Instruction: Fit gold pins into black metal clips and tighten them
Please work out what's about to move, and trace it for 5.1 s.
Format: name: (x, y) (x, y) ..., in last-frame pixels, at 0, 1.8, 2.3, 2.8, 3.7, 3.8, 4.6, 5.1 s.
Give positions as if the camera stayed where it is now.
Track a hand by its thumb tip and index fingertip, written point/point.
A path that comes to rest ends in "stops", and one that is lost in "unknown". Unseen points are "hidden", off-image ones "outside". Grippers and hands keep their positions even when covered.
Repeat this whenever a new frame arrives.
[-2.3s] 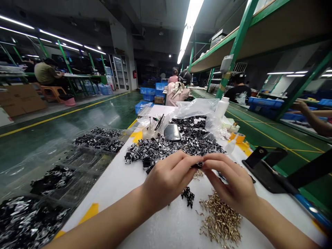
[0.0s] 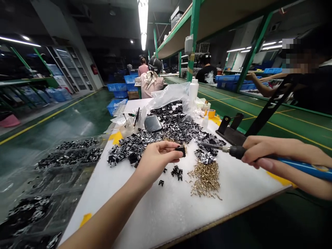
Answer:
black metal clip: (180, 151) (181, 152) (179, 150) (178, 148) (175, 145) (176, 144) (170, 144) (174, 146)
blue-handled soldering iron: (270, 160) (288, 152) (255, 151) (256, 147) stops
left hand: (184, 153)/(181, 147) (184, 151)/(180, 148) (182, 146)/(181, 145) (180, 144)/(180, 148) (181, 146)/(177, 140) (181, 146)/(178, 141) (172, 141)/(174, 137) (177, 147)/(177, 138)
right hand: (254, 159)/(246, 164) (259, 151)/(250, 148) (250, 139)/(239, 141) (246, 142)/(242, 140) (204, 168)/(199, 171) (202, 159)/(195, 161) (186, 143)/(182, 141) (184, 144)/(181, 143)

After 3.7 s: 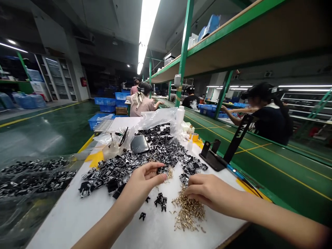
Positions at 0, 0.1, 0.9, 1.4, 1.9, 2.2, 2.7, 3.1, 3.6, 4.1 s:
left hand: (169, 172)/(165, 166) (169, 173)/(166, 166) (160, 167)/(162, 162) (165, 173)/(165, 163) (169, 177)/(166, 168) (170, 180)/(167, 169) (172, 179)/(168, 169) (175, 180)/(168, 173) (167, 172)/(169, 171) (166, 175)/(169, 169)
right hand: (190, 196)/(186, 199) (188, 186)/(181, 189) (173, 169)/(170, 167) (172, 169)/(168, 169) (173, 172)/(172, 174) (173, 175)/(170, 176) (171, 172)/(171, 173) (170, 172)/(172, 171) (174, 169)/(171, 166) (174, 172)/(170, 174)

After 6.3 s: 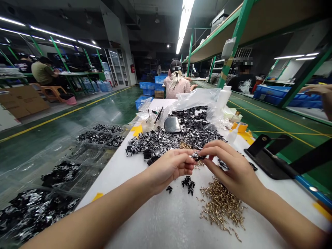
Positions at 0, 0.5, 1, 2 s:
left hand: (198, 162)/(205, 154) (198, 163)/(202, 144) (197, 163)/(203, 149) (196, 163)/(206, 153)

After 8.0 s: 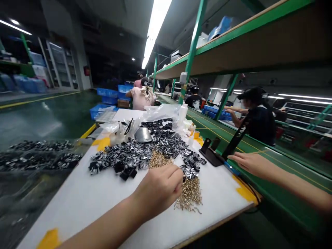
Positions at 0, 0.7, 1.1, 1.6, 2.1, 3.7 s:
black metal clip: (185, 173) (196, 186) (194, 184) (183, 172) (180, 172) (180, 169)
blue-handled soldering iron: (231, 168) (240, 175) (254, 182) (245, 179) (237, 187) (235, 165)
left hand: (177, 181)/(178, 192) (188, 191)/(184, 207) (187, 191)/(185, 205) (182, 178)/(176, 176) (180, 178)/(172, 173) (183, 171)/(173, 169)
right hand: (241, 162)/(229, 160) (240, 164)/(224, 165) (248, 173)/(234, 171) (236, 180)/(224, 176) (232, 192)/(222, 196) (231, 159)/(222, 160)

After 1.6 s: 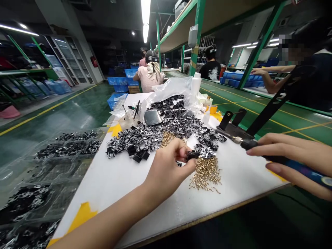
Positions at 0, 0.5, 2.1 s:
blue-handled soldering iron: (288, 163) (274, 176) (263, 141)
left hand: (191, 161)/(182, 160) (189, 161)/(178, 156) (191, 154)/(180, 151)
right hand: (269, 163)/(250, 157) (264, 180)/(247, 185) (257, 133)/(244, 135)

